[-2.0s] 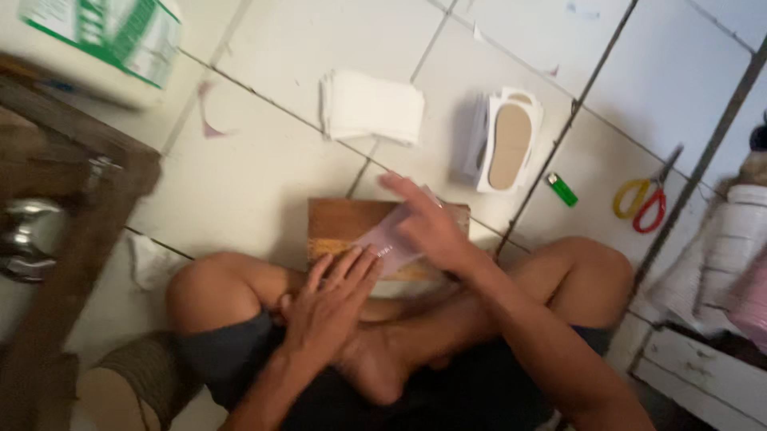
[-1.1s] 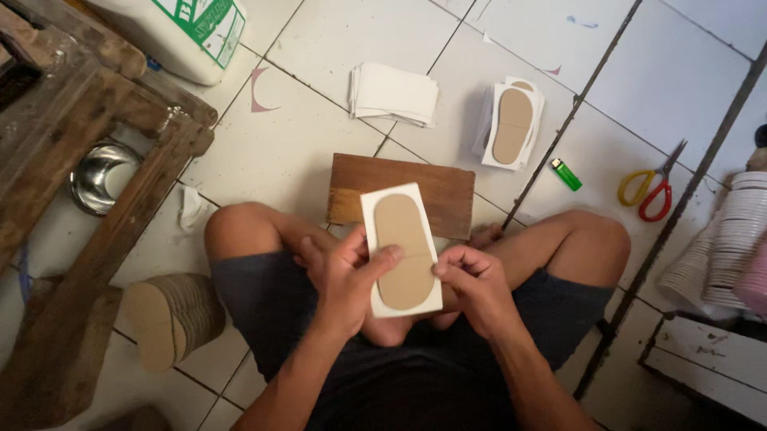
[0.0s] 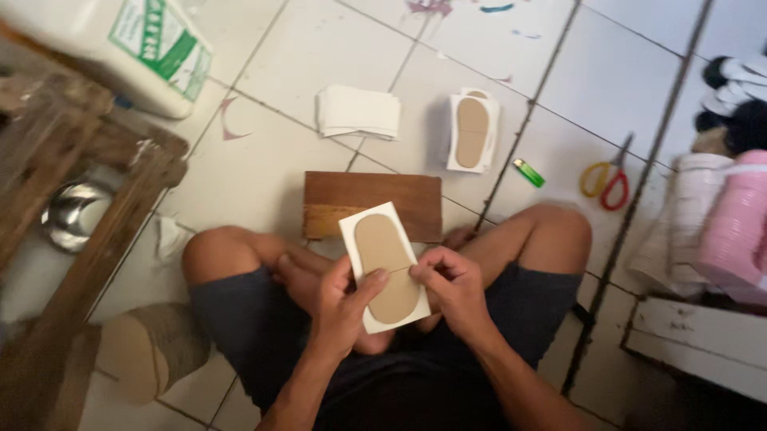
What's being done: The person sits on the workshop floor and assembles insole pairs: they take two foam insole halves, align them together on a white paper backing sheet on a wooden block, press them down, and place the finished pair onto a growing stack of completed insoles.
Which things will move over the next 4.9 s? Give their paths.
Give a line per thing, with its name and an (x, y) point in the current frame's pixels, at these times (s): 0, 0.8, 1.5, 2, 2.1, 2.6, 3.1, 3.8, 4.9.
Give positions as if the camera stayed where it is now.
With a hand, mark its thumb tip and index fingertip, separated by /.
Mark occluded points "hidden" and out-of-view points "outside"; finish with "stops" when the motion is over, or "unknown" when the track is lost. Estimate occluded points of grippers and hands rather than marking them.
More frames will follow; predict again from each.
pink-and-white sheet with tan insole attached: (385, 267) (474, 128) stops
pink-and-white backing sheet: (360, 110) (360, 110) (360, 110) (348, 111) (349, 112) (360, 93) (382, 148) (376, 206) (375, 213)
tan foam insole: (125, 357) (125, 357) (125, 357) (125, 357) (124, 336) (146, 329) (287, 293) (349, 256) (374, 214)
left hand: (382, 275)/(382, 259) (345, 273)/(349, 257) (184, 309)/(183, 293) (145, 333)/(108, 330) (158, 324)/(115, 322) (155, 319)/(138, 310) (281, 264)/(282, 248) (322, 236)/(321, 228) (341, 221)/(338, 229)
right hand: (416, 270)/(417, 272) (490, 139)/(509, 120) (368, 127)/(367, 97) (356, 126)/(359, 117) (359, 135)/(358, 118) (362, 90)/(364, 83) (408, 138)/(396, 134) (381, 265)/(376, 254) (408, 238)/(414, 212)

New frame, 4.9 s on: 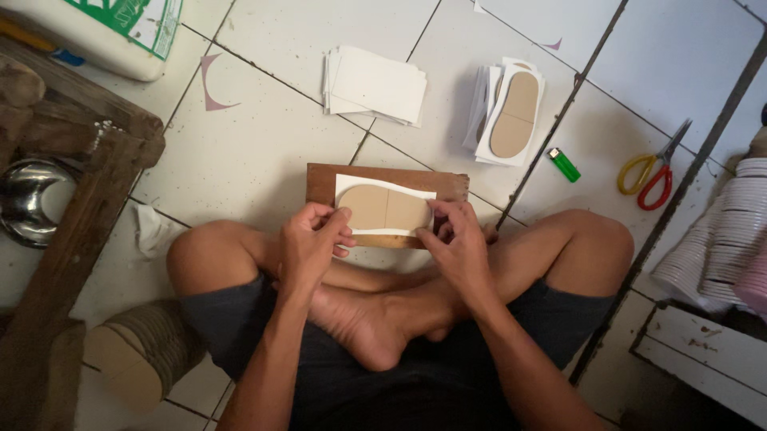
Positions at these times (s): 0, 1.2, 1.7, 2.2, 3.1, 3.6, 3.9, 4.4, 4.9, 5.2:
pink-and-white backing sheet: (386, 206) (408, 266) (416, 291) (408, 296) (408, 201) (387, 214) (408, 208) (414, 254) (421, 293) (416, 294)
tan foam insole: (385, 210) hidden hidden hidden hidden hidden hidden (414, 257) (421, 298) (416, 300)
left hand: (345, 212)/(342, 218) (395, 262)/(395, 255) (381, 262)/(386, 260) (373, 242)/(377, 243) (360, 280)/(372, 260) (359, 266)/(378, 229) (380, 251)/(376, 218) (401, 296)/(397, 269) (405, 282)/(409, 264) (403, 270)/(405, 255)
right hand: (421, 234)/(431, 204) (434, 241)/(429, 240) (442, 254)/(432, 259) (424, 270)/(422, 266) (324, 262)/(310, 211) (397, 185)/(382, 142) (500, 149)/(477, 133) (447, 255)/(444, 251) (450, 290)/(456, 294) (445, 293)/(452, 296)

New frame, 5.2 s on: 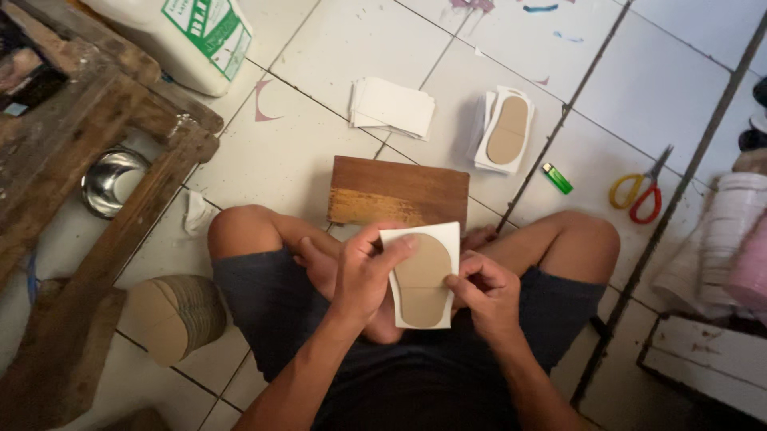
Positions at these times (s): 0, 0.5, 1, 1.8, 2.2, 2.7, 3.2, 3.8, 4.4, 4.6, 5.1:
pink-and-white backing sheet: (422, 274) (474, 208) (506, 128) stops
tan foam insole: (422, 279) (473, 210) (506, 128) stops
pink-and-white backing sheet: (393, 105) (393, 105) (393, 105) (375, 105) (404, 85) (388, 221) (401, 204) (404, 210) (402, 211) (401, 208) (390, 216)
tan foam insole: (156, 322) (156, 322) (156, 322) (156, 322) (149, 313) (334, 261) (345, 243) (406, 212) (403, 211) (401, 209) (392, 217)
left hand: (410, 242)/(413, 233) (389, 244)/(392, 230) (342, 261)/(347, 249) (123, 326)/(108, 315) (163, 302)/(119, 299) (326, 228)/(339, 207) (334, 219)/(337, 208) (374, 222)/(374, 231) (374, 222)/(367, 240) (375, 220)/(363, 235) (381, 223)/(370, 237)
right hand: (449, 279)/(455, 282) (498, 224)/(499, 218) (514, 147)/(535, 128) (385, 129)/(391, 115) (416, 89)/(412, 84) (414, 220)/(409, 207) (408, 243)/(402, 232) (441, 213)/(447, 199) (434, 217)/(445, 197) (423, 220)/(436, 185) (417, 245)/(410, 205)

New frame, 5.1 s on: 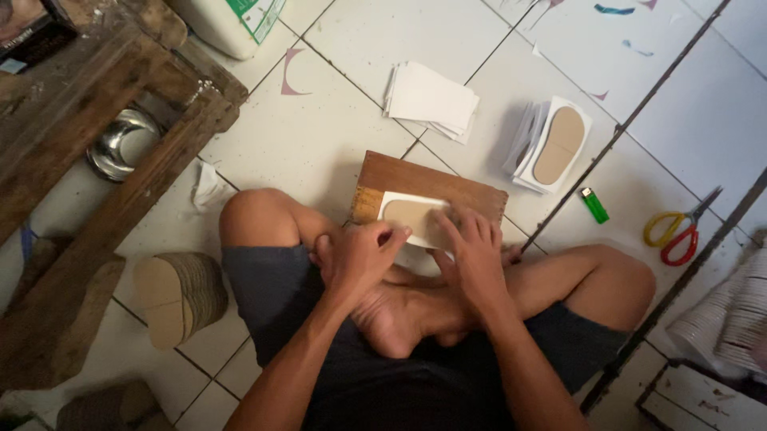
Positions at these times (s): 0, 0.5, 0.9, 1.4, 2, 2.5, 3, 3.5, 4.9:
pink-and-white backing sheet: (416, 220) (423, 246) (460, 236) (450, 256) (435, 203) (435, 203) (437, 205) (439, 206) (443, 312)
tan foam insole: (417, 221) (439, 228) (460, 235) (475, 245) (466, 246) (436, 208) (438, 214) (435, 215) hidden
left hand: (405, 227)/(390, 238) (399, 232)/(402, 219) (407, 241)/(416, 221) (438, 249)/(444, 237) (442, 276)/(440, 260) (399, 206)/(394, 218) (403, 211)/(396, 224) (404, 212)/(395, 226) (405, 261)/(411, 262)
right hand: (437, 253)/(438, 211) (450, 267)/(440, 252) (474, 273)/(461, 251) (477, 252)/(480, 237) (446, 273)/(454, 246) (479, 225)/(484, 210) (479, 227)/(486, 213) (471, 226)/(481, 215) (464, 268)/(458, 272)

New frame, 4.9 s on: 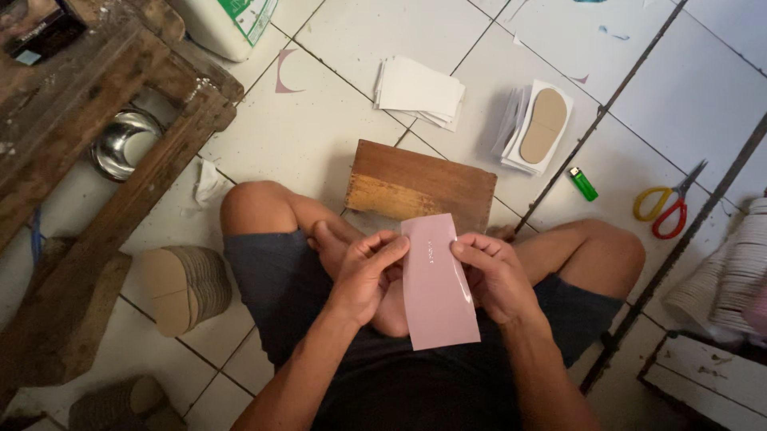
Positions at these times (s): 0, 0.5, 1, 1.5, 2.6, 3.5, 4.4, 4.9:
pink-and-white backing sheet: (437, 281) (432, 288) (426, 196) (442, 190) (415, 217) (453, 210) (545, 134) (545, 134)
tan foam insole: hidden hidden hidden hidden (413, 221) (450, 212) (545, 135) (545, 135)
pink-and-white backing sheet: (421, 89) (421, 89) (421, 89) (421, 89) (421, 89) (421, 89) (421, 89) (397, 86)
left hand: (401, 242)/(406, 243) (405, 238)/(409, 236) (389, 237)/(396, 206) (381, 253)/(396, 232) (395, 202)/(394, 189) (417, 250)/(418, 222) (194, 247)/(197, 230) (188, 270)/(151, 260)
right hand: (458, 245)/(452, 250) (444, 255)/(440, 258) (461, 186)/(461, 177) (363, 237)/(357, 187) (441, 240)/(438, 230) (485, 225)/(489, 214) (464, 124)/(478, 101) (401, 111)/(406, 99)

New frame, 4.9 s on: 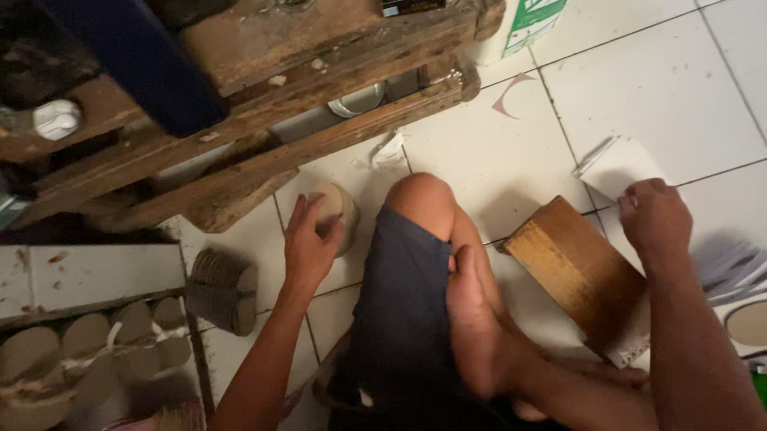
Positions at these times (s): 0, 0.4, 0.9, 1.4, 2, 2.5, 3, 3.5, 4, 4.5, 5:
pink-and-white backing sheet: (621, 168) (634, 178) (662, 270) (590, 289) (580, 295) (584, 295) (587, 293) (581, 323) (558, 367) (543, 379) (591, 308)
tan foam insole: (325, 213) (306, 212) (449, 289) (572, 302) (581, 297) (584, 297) (587, 293) (589, 327) hidden hidden hidden
left hand: (340, 219)/(320, 194) (321, 214)/(303, 189) (456, 253)/(466, 240) (546, 275)/(537, 269) (545, 272)/(532, 276) (551, 275)/(532, 275) (578, 362)/(569, 343) (578, 341)/(613, 330) (567, 329)/(571, 331) (564, 320)/(565, 322) (529, 323)/(568, 298)
right hand: (610, 194)/(623, 185) (652, 180)/(649, 179) (672, 295)/(677, 280) (586, 342)/(597, 329) (585, 343)/(622, 328) (587, 341)/(619, 328) (621, 349)/(646, 335) (643, 357)/(654, 341) (616, 369)/(604, 365) (586, 366)/(578, 364) (637, 317)/(647, 305)

